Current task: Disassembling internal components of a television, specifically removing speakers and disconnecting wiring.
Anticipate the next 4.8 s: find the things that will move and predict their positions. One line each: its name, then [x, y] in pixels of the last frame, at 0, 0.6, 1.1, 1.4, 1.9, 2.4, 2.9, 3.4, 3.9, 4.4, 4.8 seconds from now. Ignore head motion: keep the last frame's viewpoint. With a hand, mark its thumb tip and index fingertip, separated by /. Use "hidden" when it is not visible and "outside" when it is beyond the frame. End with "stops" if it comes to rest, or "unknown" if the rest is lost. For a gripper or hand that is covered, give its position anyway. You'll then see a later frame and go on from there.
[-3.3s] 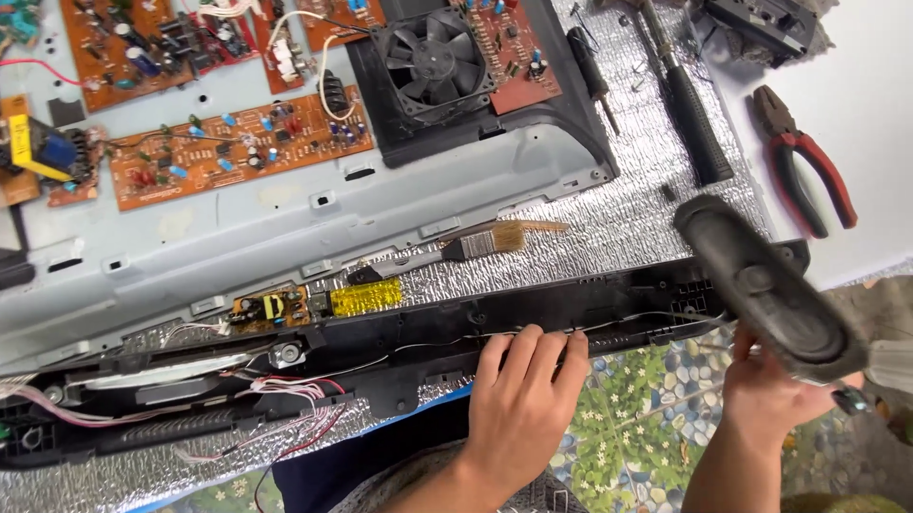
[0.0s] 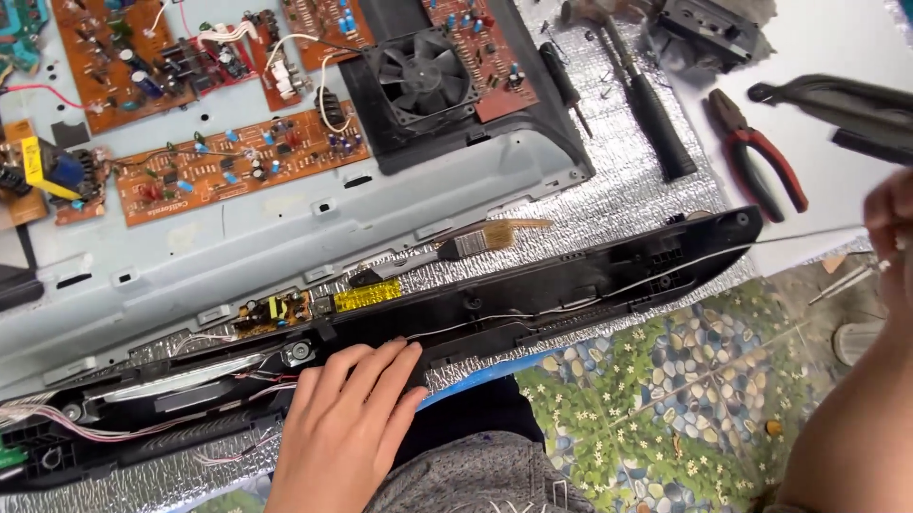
oval metal-framed speaker: [849, 114] [719, 62] [641, 65] [620, 80] [612, 118] stops
long black plastic speaker housing: [392, 342] [388, 336] [386, 332] [382, 330] [384, 334] [384, 337] [388, 364] [396, 370] [408, 368] [405, 374] [405, 375]
brown-handled screwdriver: [856, 278] [812, 132] [692, 98] hidden hidden hidden hidden hidden hidden hidden hidden
left hand: [427, 398]/[412, 349] [429, 404]/[409, 349] [432, 397]/[400, 352] [422, 405]/[398, 362] [417, 412]/[401, 372] [414, 423]/[397, 383] [390, 437]/[382, 411] [358, 432]/[358, 405] [405, 399]/[376, 362] [407, 397]/[378, 368] [405, 398]/[373, 369]
right hand: outside/[894, 207] [766, 85]/[736, 90] [712, 102]/[682, 68] [654, 103]/[655, 92] [688, 134]/[679, 104] [781, 237]/[776, 227] [548, 390]/[551, 386] [513, 497]/[505, 484] [489, 372]/[453, 335] [443, 385]/[450, 356] [441, 391]/[446, 359]

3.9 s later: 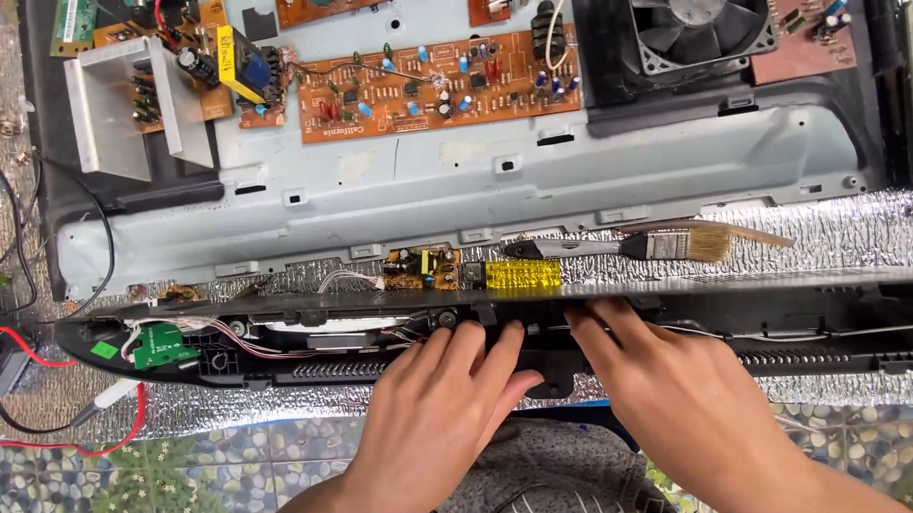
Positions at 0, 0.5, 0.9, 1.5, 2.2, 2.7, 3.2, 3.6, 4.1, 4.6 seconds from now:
long black plastic speaker housing: [535, 339] [528, 343] [529, 345] [533, 346] [531, 345] [533, 342] [530, 339] [527, 327] [533, 312] [539, 325]
left hand: [531, 378]/[508, 328] [533, 375]/[507, 335] [531, 376]/[503, 335] [529, 378]/[504, 336] [528, 374]/[500, 334] [529, 376]/[497, 336] [535, 371]/[499, 335] [480, 350]/[486, 338] [479, 316]/[483, 337] [486, 312]/[486, 322]
right hand: [630, 371]/[597, 318] [570, 369]/[584, 338] [566, 375]/[581, 342] [618, 364]/[596, 333] [603, 350]/[585, 316] [630, 354]/[609, 331] [605, 346]/[591, 325] [592, 337]/[576, 313] [586, 321]/[577, 307] [572, 387]/[570, 373]

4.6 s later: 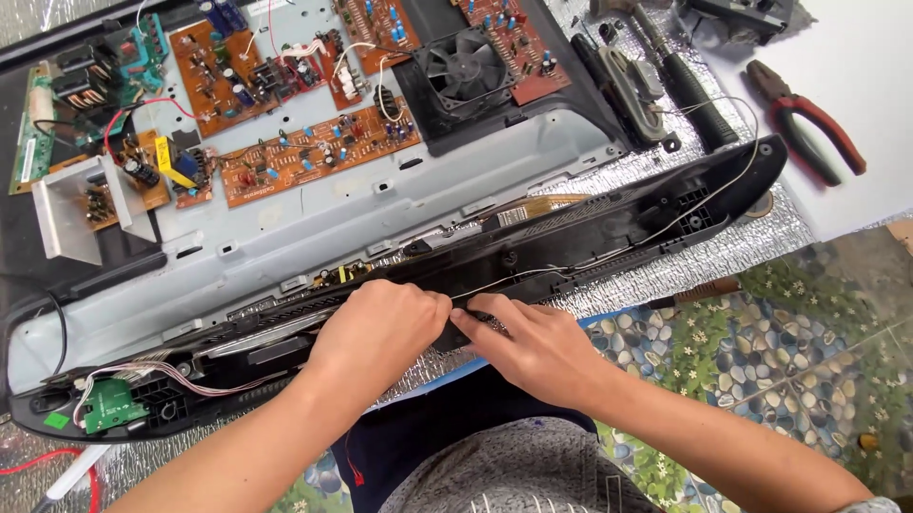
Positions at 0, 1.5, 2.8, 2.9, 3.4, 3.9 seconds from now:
oval metal-framed speaker: [632, 93] [635, 94] [618, 222] [603, 222] [592, 230] [592, 230]
long black plastic speaker housing: [435, 299] [416, 287] [411, 302] [411, 302] [420, 307] [419, 303]
left hand: [398, 306]/[400, 315] [375, 343]/[362, 336] [375, 316]/[371, 337] [374, 316]/[371, 337] [375, 315]/[371, 333] [374, 329]/[369, 342]
right hand: [468, 336]/[460, 320] [624, 79]/[679, 78] [616, 246]/[635, 228] [605, 251]/[622, 231] [643, 222]/[648, 181] [694, 181]/[688, 161]

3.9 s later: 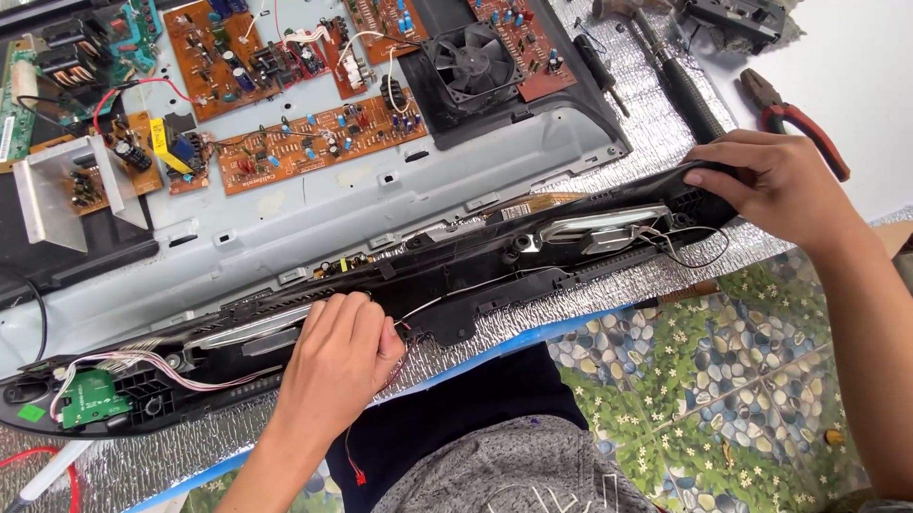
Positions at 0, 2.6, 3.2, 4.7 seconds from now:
long black plastic speaker housing: [428, 292] [381, 349] [382, 344] [436, 299]
brown-handled screwdriver: [671, 296] hidden [568, 331] [557, 304]
thin red-black wire with red plug: [349, 449] [349, 449] [349, 449] [428, 382]
left hand: [380, 319]/[376, 332] outside [230, 429]/[208, 422] [484, 443]/[472, 448]
right hand: [694, 179]/[689, 159] [612, 348]/[604, 344] [503, 358]/[502, 319] [501, 320]/[495, 298]

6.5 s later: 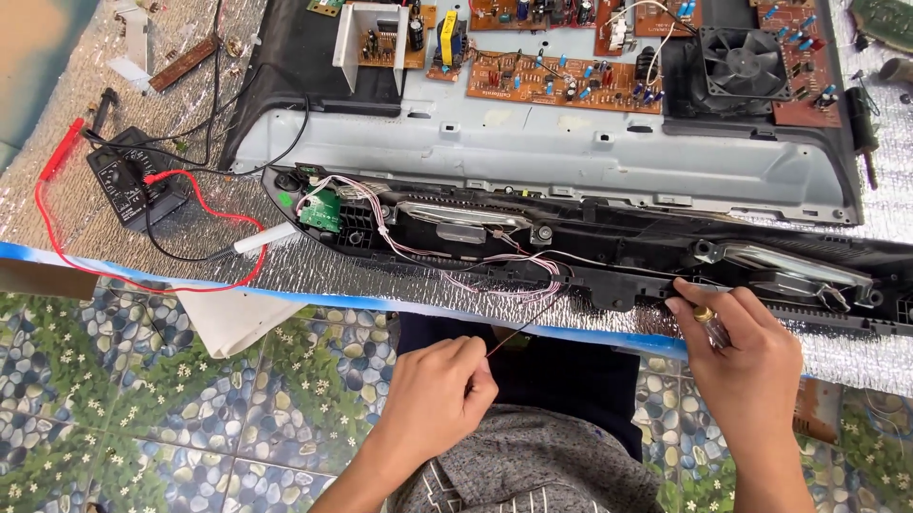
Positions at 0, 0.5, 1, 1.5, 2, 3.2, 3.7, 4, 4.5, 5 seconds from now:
long black plastic speaker housing: [613, 256] [624, 264] [609, 262] [577, 230] [577, 230] [590, 267] [574, 250] [572, 260] [576, 267] [595, 265]
brown-handled screwdriver: [710, 325] [846, 316] [718, 273] [637, 235] [632, 254] [625, 237] [627, 234] [620, 246] [629, 278] [628, 278]
pink and white wire bundle: [516, 266] [516, 266] [516, 266] [533, 248] [524, 257] [542, 292] [528, 297] [515, 322] [552, 276] [552, 276]
thin red-black wire with red plug: [521, 328] [590, 385] stops
left hand: [478, 371]/[471, 379] [472, 347]/[471, 350] [528, 319]/[511, 290] [543, 311]/[535, 294] [548, 312]/[537, 309] [533, 358]/[523, 371] [558, 329]/[575, 361] [509, 390]/[492, 408] [384, 313]/[319, 290] [346, 268]/[264, 224]
right hand: [676, 305]/[682, 287] [843, 310]/[791, 323] [768, 219]/[723, 271] [691, 232]/[683, 211] [646, 234]/[669, 225] [643, 208]/[655, 194] [642, 197]/[654, 183] [640, 206]/[653, 188] [670, 222]/[650, 258] [668, 222]/[644, 258]

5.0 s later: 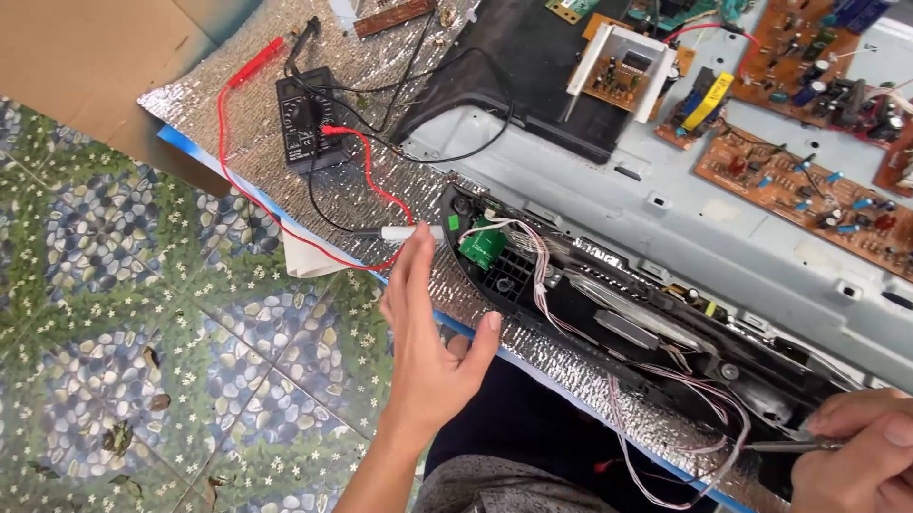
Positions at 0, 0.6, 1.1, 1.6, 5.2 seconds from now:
long black plastic speaker housing: [763, 406] [767, 416] [769, 411] [778, 407] [785, 429]
left hand: [494, 315]/[431, 240] [528, 263]/[533, 239] [489, 246]/[476, 175] [483, 231]/[475, 222] [481, 245]/[440, 176]
right hand: [910, 419]/[840, 433] [874, 413]/[843, 434] [859, 406]/[836, 434] [830, 425]/[842, 429] outside

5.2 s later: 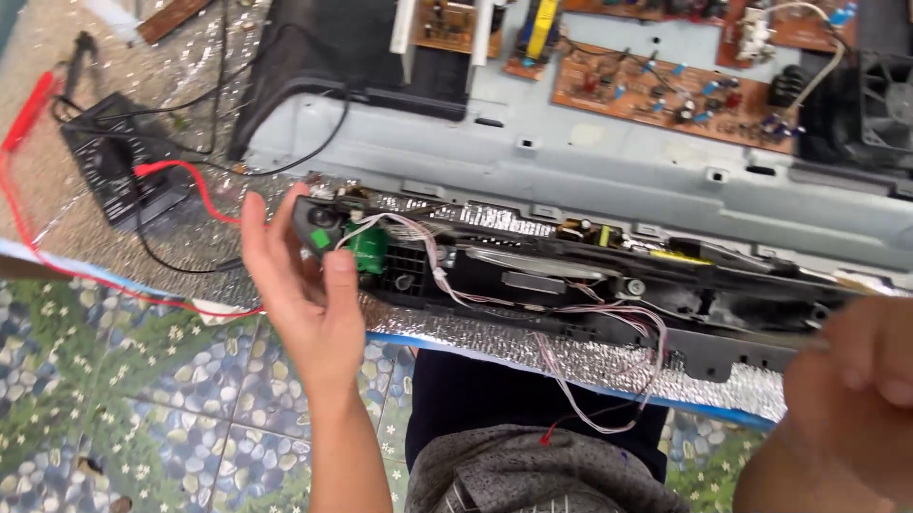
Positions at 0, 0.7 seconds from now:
left hand: [342, 258]/[256, 199] [345, 235]/[307, 185]
right hand: outside outside/[823, 268]

